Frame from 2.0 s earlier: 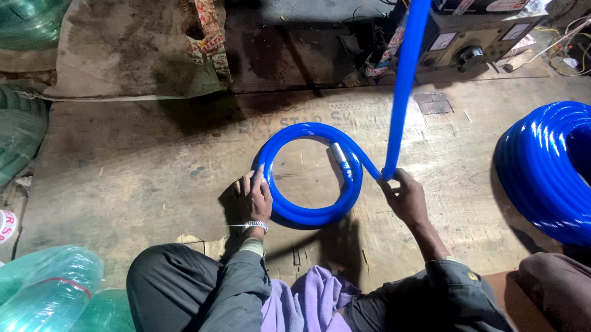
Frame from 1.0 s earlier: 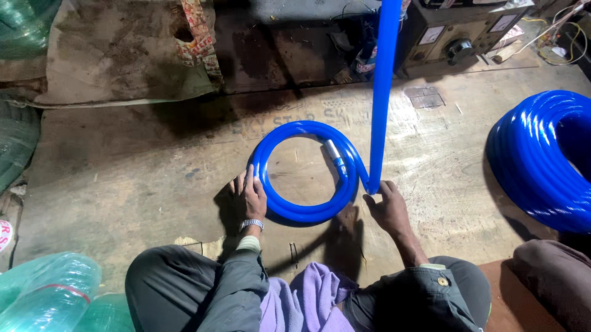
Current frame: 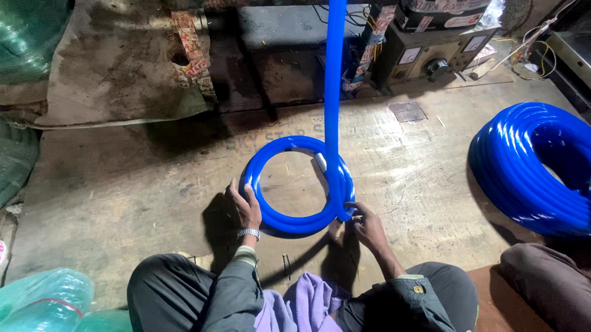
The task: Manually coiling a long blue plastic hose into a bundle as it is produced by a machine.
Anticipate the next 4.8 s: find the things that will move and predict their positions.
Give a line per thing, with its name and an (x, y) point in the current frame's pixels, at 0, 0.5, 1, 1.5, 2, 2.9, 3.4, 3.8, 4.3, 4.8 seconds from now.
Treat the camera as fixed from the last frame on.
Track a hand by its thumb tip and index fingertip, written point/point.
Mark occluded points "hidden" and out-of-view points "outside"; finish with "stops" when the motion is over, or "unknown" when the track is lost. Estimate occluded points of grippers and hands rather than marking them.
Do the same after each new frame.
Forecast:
left hand: (246, 185)/(234, 177) (309, 199)/(306, 177) (327, 216)/(325, 210) (290, 200)/(281, 175) (257, 177)/(264, 173) (255, 175)/(261, 174) (254, 180)/(257, 176) (251, 187)/(252, 194) (255, 183)/(252, 188) (244, 175)/(233, 177)
right hand: (356, 221)/(343, 201) (356, 213)/(344, 202) (348, 205)/(353, 197) (353, 202)/(355, 201) (352, 193)/(362, 188) (343, 209)/(355, 203) (339, 215)/(354, 200) (336, 215)/(352, 196) (336, 218)/(351, 197) (334, 220)/(351, 197)

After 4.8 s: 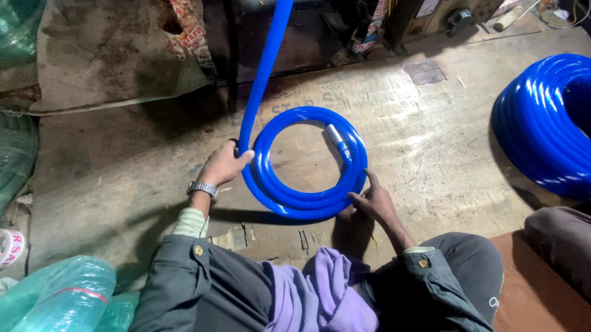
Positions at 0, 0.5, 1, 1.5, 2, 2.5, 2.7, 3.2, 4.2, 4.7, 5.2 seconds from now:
long blue plastic hose with metal tip: (308, 113) (307, 112) (303, 111) (297, 112) (297, 113) (295, 113) (296, 113) (298, 116) (290, 115) stops
left hand: (252, 153)/(241, 156) (247, 135)/(238, 135) (248, 141)/(237, 132) (248, 146)/(238, 127) (252, 146)/(242, 125) (254, 147)/(253, 130) (255, 148)/(257, 136) stops
right hand: (348, 195)/(364, 170) (334, 210)/(334, 197) (318, 214)/(316, 211) (302, 215)/(292, 208) (300, 219)/(287, 207) (297, 221)/(285, 206) (301, 223)/(286, 206) (312, 83)/(308, 72) (355, 34)/(358, 19) (389, 53)/(391, 40) (381, 74)/(387, 62)

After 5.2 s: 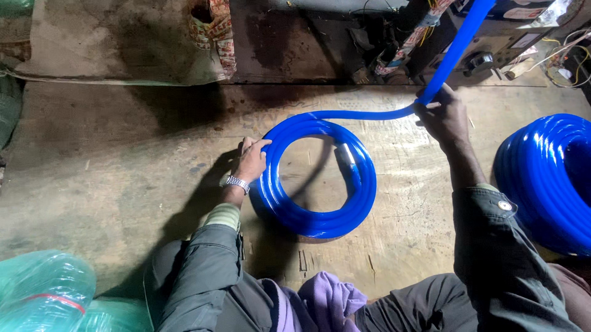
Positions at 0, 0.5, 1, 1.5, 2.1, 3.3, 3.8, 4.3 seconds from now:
long blue plastic hose with metal tip: (314, 124) (315, 125) (314, 126) (314, 125) (315, 125) (323, 122) (330, 126) (337, 129)
left hand: (263, 154)/(271, 140) (263, 155)/(271, 141) (263, 156)/(270, 141) (263, 155)/(271, 142) (258, 151)/(265, 137) (262, 164)/(263, 143) (265, 163)/(267, 150) (370, 98)/(369, 78)
right hand: (413, 104)/(421, 93) (407, 121)/(413, 111) (415, 139)/(415, 129) (405, 151)/(405, 139) (394, 160)/(399, 150) (386, 176)/(393, 165) (399, 186)/(405, 171) (377, 200)/(386, 190)

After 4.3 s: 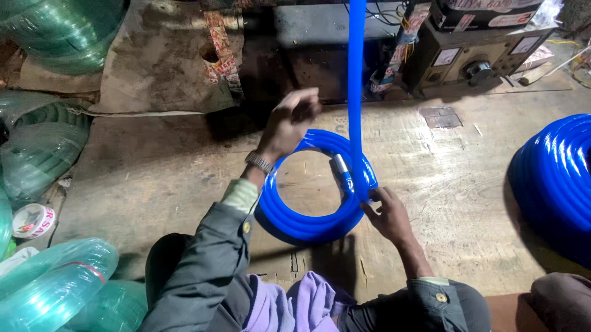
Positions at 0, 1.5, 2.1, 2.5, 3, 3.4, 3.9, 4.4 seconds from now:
long blue plastic hose with metal tip: (318, 139) (320, 143) (312, 146) (312, 146) (297, 150) (291, 149) (301, 147) (326, 141)
left hand: (319, 105)/(319, 90) (314, 169)/(327, 176) (304, 195)/(297, 216) (300, 216)/(290, 237) (299, 222)/(297, 235) (303, 229)/(300, 220) (287, 232)/(280, 228) (275, 221)/(271, 215)
right hand: (360, 204)/(367, 194) (361, 207)/(379, 208) (381, 197)/(390, 194) (368, 211)/(386, 206) (328, 229)/(338, 222) (331, 230)/(343, 223) (337, 245)/(343, 235) (334, 247)/(335, 242)

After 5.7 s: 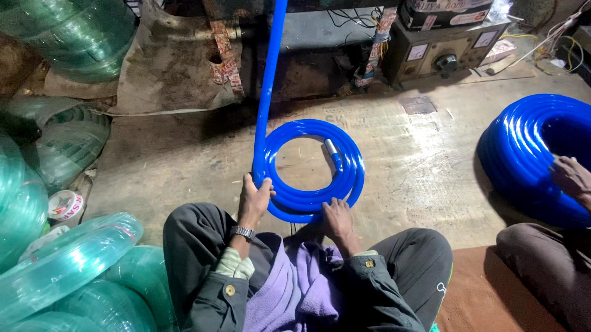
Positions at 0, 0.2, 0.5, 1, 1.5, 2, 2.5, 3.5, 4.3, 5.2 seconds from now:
left hand: (268, 181)/(257, 177) (265, 176)/(260, 181) (257, 175)/(242, 169) (248, 163)/(240, 161) (239, 160)/(230, 157) (255, 154)/(249, 147) (276, 159)/(255, 150) (288, 157)/(271, 147) (267, 172)/(264, 160) (256, 167)/(258, 155)
right hand: (325, 215)/(324, 210) (324, 219)/(323, 215) (319, 216)/(318, 213) (314, 215)/(313, 210) (308, 219)/(305, 208) (302, 218)/(301, 211) (298, 214)/(296, 210) (297, 216)/(295, 210) (292, 215)/(287, 205) (290, 215)/(280, 203)

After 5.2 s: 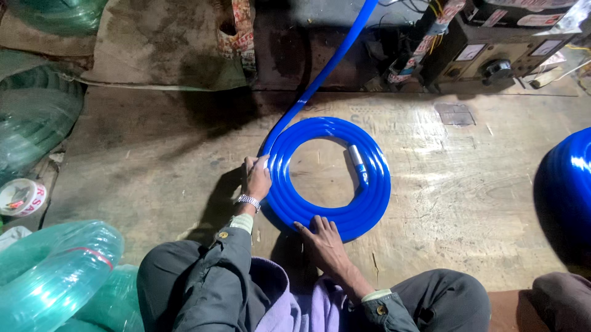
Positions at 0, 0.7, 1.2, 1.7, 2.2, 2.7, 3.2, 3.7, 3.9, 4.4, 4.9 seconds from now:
left hand: (266, 171)/(269, 157) (268, 167)/(274, 154) (265, 169)/(272, 155) (265, 169)/(270, 154) (265, 167)/(270, 152) (265, 167)/(270, 153) (264, 166)/(270, 153) (266, 173)/(270, 159) (266, 186)/(268, 168) (274, 201)/(267, 178) (293, 226)/(270, 195)
right hand: (307, 239)/(295, 224) outside (377, 78)/(388, 72) (416, 102)/(423, 93) (423, 111)/(426, 101) (422, 125)/(424, 112) (413, 136)/(416, 126) (405, 152)/(407, 142) (411, 153)/(416, 144) (404, 161)/(410, 153) (421, 159)/(429, 147)

